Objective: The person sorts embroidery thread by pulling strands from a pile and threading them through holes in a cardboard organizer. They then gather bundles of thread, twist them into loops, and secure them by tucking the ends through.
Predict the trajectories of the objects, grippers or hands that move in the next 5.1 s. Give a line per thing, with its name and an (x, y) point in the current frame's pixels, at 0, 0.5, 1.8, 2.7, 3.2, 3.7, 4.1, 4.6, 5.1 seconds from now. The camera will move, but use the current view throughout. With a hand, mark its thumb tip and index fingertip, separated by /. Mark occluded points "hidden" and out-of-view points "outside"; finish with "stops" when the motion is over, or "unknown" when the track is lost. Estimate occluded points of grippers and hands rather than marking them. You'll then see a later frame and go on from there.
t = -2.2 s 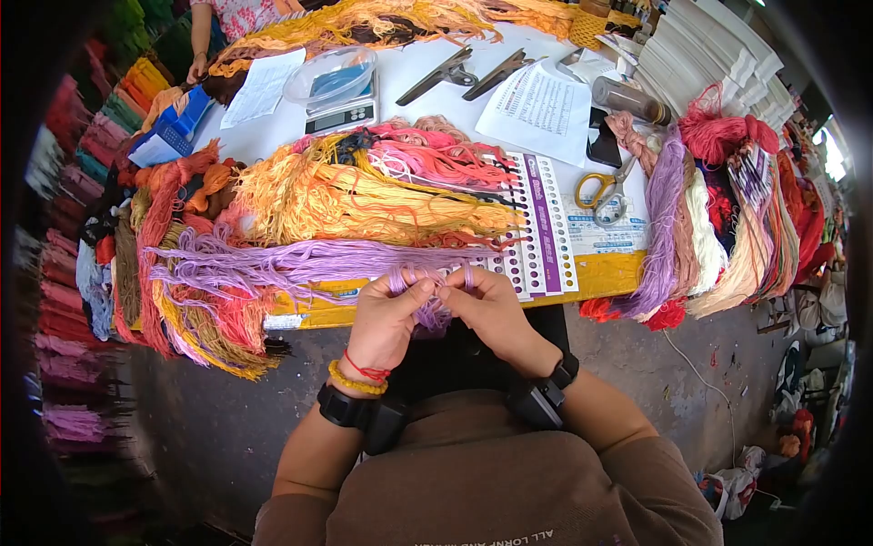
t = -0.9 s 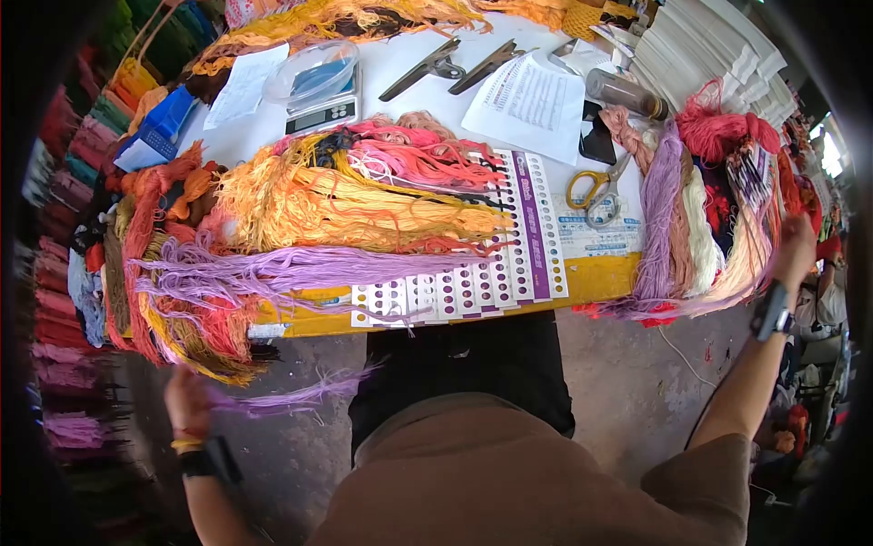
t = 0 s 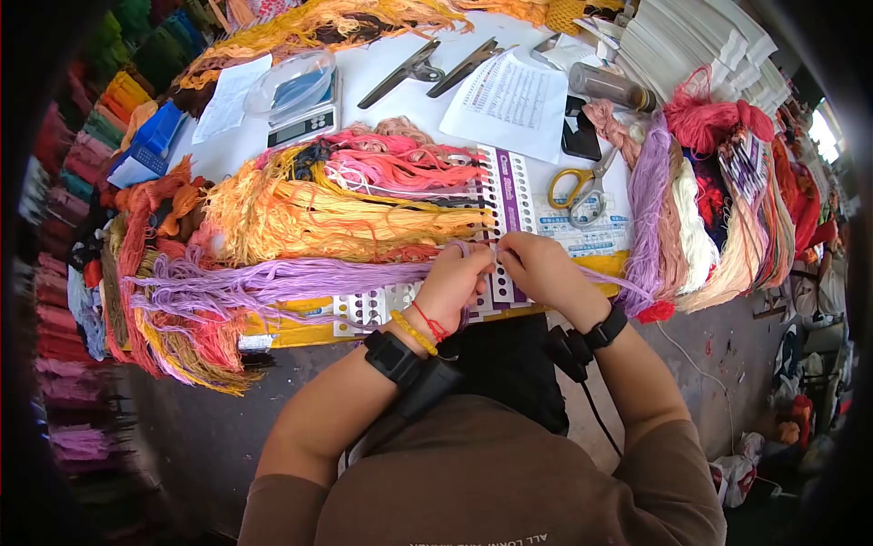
small lavender thread bundle: (464, 254) (467, 250) (430, 256) (428, 249) (423, 280) (427, 259) (460, 260) (459, 292) (421, 304)
left hand: (491, 249)/(492, 260) (494, 257)/(505, 249) (453, 265)/(449, 264) (448, 258)/(445, 257) (451, 238)/(434, 256) (451, 263)/(458, 263) (481, 257)/(496, 254) (475, 257)/(493, 267) (434, 260)/(449, 270)
right hand: (504, 254)/(509, 252) (509, 264)/(514, 255) (497, 273)/(507, 261) (497, 274)/(505, 262) (496, 274)/(504, 263) (499, 274)/(508, 265) (504, 269)/(511, 265) (481, 293)/(502, 259) (484, 293)/(497, 258)

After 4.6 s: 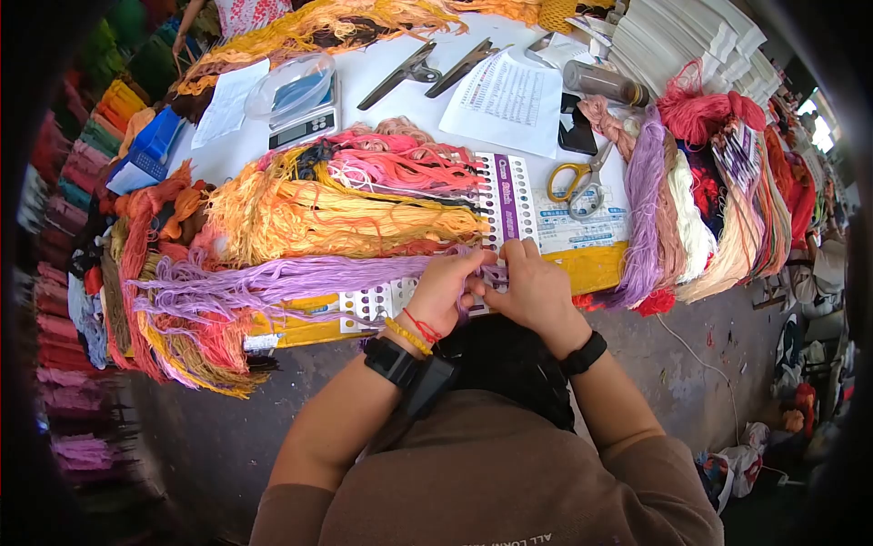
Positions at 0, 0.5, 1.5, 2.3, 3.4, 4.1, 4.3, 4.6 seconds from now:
small lavender thread bundle: (465, 284) (428, 296) (292, 337) (278, 375) (236, 400) (263, 410) (259, 391) (266, 389)
large lavender thread skein: (644, 205) (644, 205) (644, 205) (644, 205) (682, 248) (347, 454) (333, 445) (335, 452)
left hand: (480, 248)/(497, 259) (440, 253)/(454, 263) (273, 295)/(295, 303) (214, 362)/(226, 365) (269, 434)/(275, 324) (322, 427)/(303, 379) (320, 420)/(301, 386) (320, 418)/(307, 387)
right hand: (486, 285)/(506, 251) (489, 284)/(500, 251) (455, 303)/(460, 289) (626, 177)/(622, 177) (682, 275)/(706, 228) (364, 426)/(334, 403) (346, 424)/(326, 410) (341, 422)/(302, 405)

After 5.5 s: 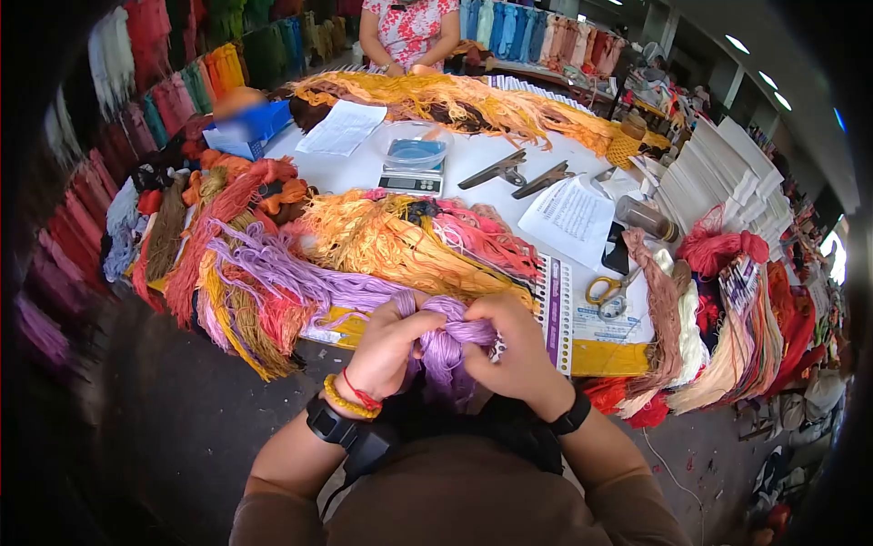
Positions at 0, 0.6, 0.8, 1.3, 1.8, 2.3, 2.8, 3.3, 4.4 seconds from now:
small lavender thread bundle: (405, 304) (387, 289) (332, 261) (359, 290) hidden hidden hidden hidden hidden
large lavender thread skein: (445, 341) (430, 321) (406, 314) (415, 315) (394, 284) (375, 290) (283, 219) (196, 131) (357, 246)
left hand: (436, 314)/(436, 313) (416, 290)/(429, 305) (375, 274)/(380, 276) (407, 337)/(405, 320) (173, 260)/(208, 236) (324, 315)/(371, 291) (161, 106)/(223, 82) unknown
right hand: (482, 333)/(482, 310) (473, 319)/(473, 311) (490, 318)/(493, 295) (437, 314)/(429, 309) (413, 312)/(387, 310) (368, 338)/(373, 338) (333, 372)/(319, 347) (309, 303)/(302, 291) (346, 328)/(350, 318)

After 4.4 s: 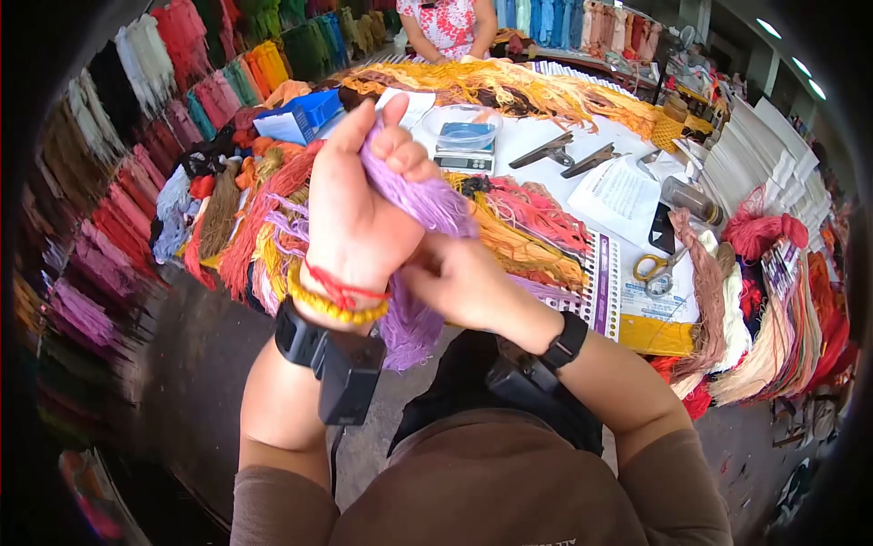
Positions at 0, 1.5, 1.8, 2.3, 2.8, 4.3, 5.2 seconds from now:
large lavender thread skein: (416, 205) (449, 307) (459, 339) (450, 340) (417, 315) (211, 272) (277, 231)
white and purple thread organizer card: (600, 284) (600, 284) (600, 284) (600, 284) (600, 284) (600, 284) (596, 266)
long tassel of lavender strands: (337, 239) (337, 239) (337, 239) (337, 239) (337, 239) (372, 232) (420, 246)
left hand: (367, 107)/(405, 97) (450, 298)/(458, 260) (465, 366)/(475, 349) (455, 336)/(466, 324) (375, 279)/(382, 274) (202, 248)/(224, 242) (265, 165)/(263, 143)
right hand: (406, 274)/(409, 267) (494, 307)/(486, 287) (494, 310)/(462, 285) (479, 334)/(462, 314) (459, 356)/(453, 314) (378, 213)/(373, 199) (558, 265)/(567, 242)

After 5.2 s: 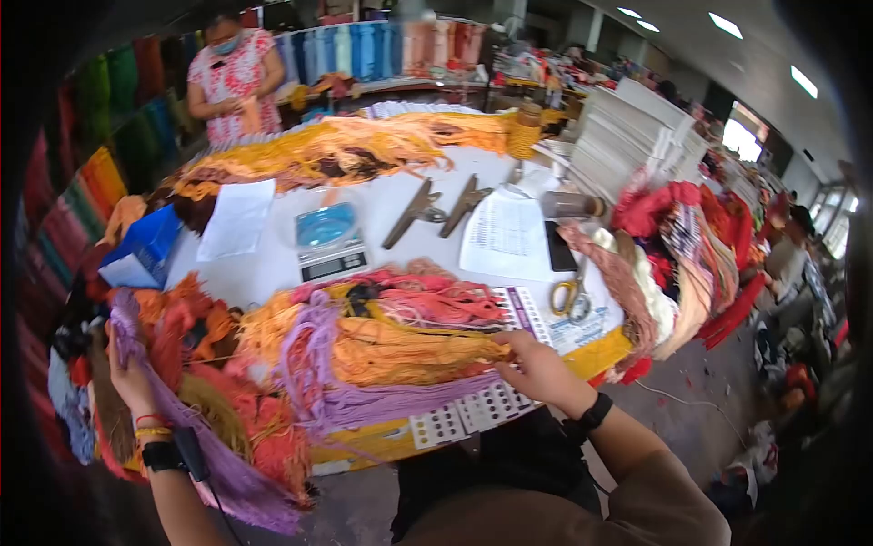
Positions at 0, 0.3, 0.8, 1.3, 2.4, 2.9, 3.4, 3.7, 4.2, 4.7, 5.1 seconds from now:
large lavender thread skein: (177, 416) (184, 426) (197, 442) stops
dusty pink thread skein: (621, 283) (621, 283) (621, 283) (594, 247) (493, 420) (456, 447) (461, 456) (438, 469) (432, 472) (419, 475) (419, 532)
left hand: (131, 355)/(117, 326) (143, 358)/(135, 342) (190, 449)/(194, 441) (334, 483)/(337, 479) (515, 464)/(484, 418) (468, 467)/(451, 437) (456, 470)/(460, 455) (421, 485)/(415, 470) (402, 483)/(395, 466) (407, 493)/(392, 464) (289, 543)/(296, 500)
right hand: (501, 367)/(501, 339) (536, 361)/(535, 342) (597, 275)/(598, 268) (584, 240)/(594, 238) (532, 428)/(533, 405) (499, 452)/(488, 431) (494, 460)/(479, 447) (497, 476)/(488, 464) (471, 476)/(452, 471) (440, 471)/(428, 473) (418, 530)/(405, 515)

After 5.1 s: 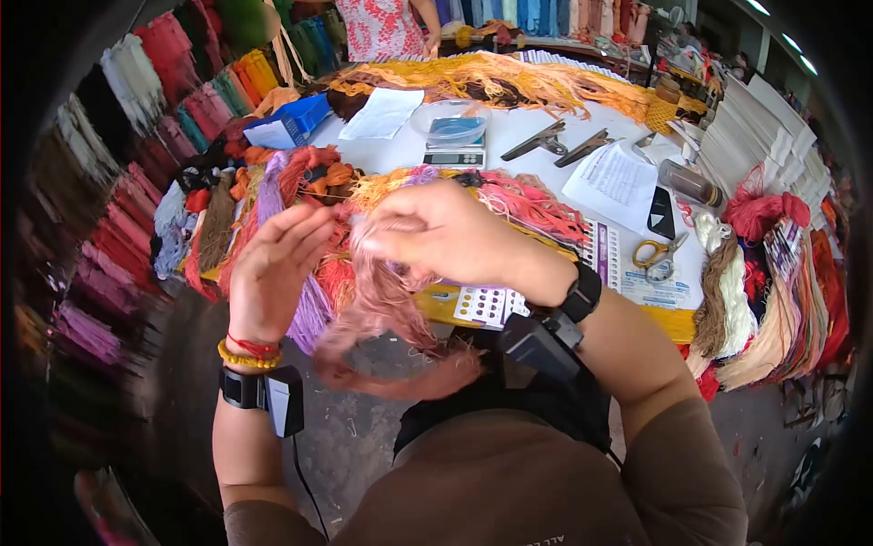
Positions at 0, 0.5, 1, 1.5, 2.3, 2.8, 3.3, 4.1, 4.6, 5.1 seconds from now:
dusty pink thread skein: (382, 293) (424, 383) (228, 221) (358, 329) (431, 305) (427, 298) (336, 330) (425, 291) (439, 282) (428, 280)
left hand: (289, 237)/(318, 215) (281, 220)/(416, 245) unknown
right hand: (372, 242)/(376, 248) (269, 368)/(309, 318) (380, 193)/(387, 186) (468, 292)/(469, 295) (462, 303)/(461, 307) (469, 295)/(465, 299) (752, 222)/(752, 227) (481, 284)/(481, 286) (478, 283)/(480, 282) (479, 291)/(481, 283)

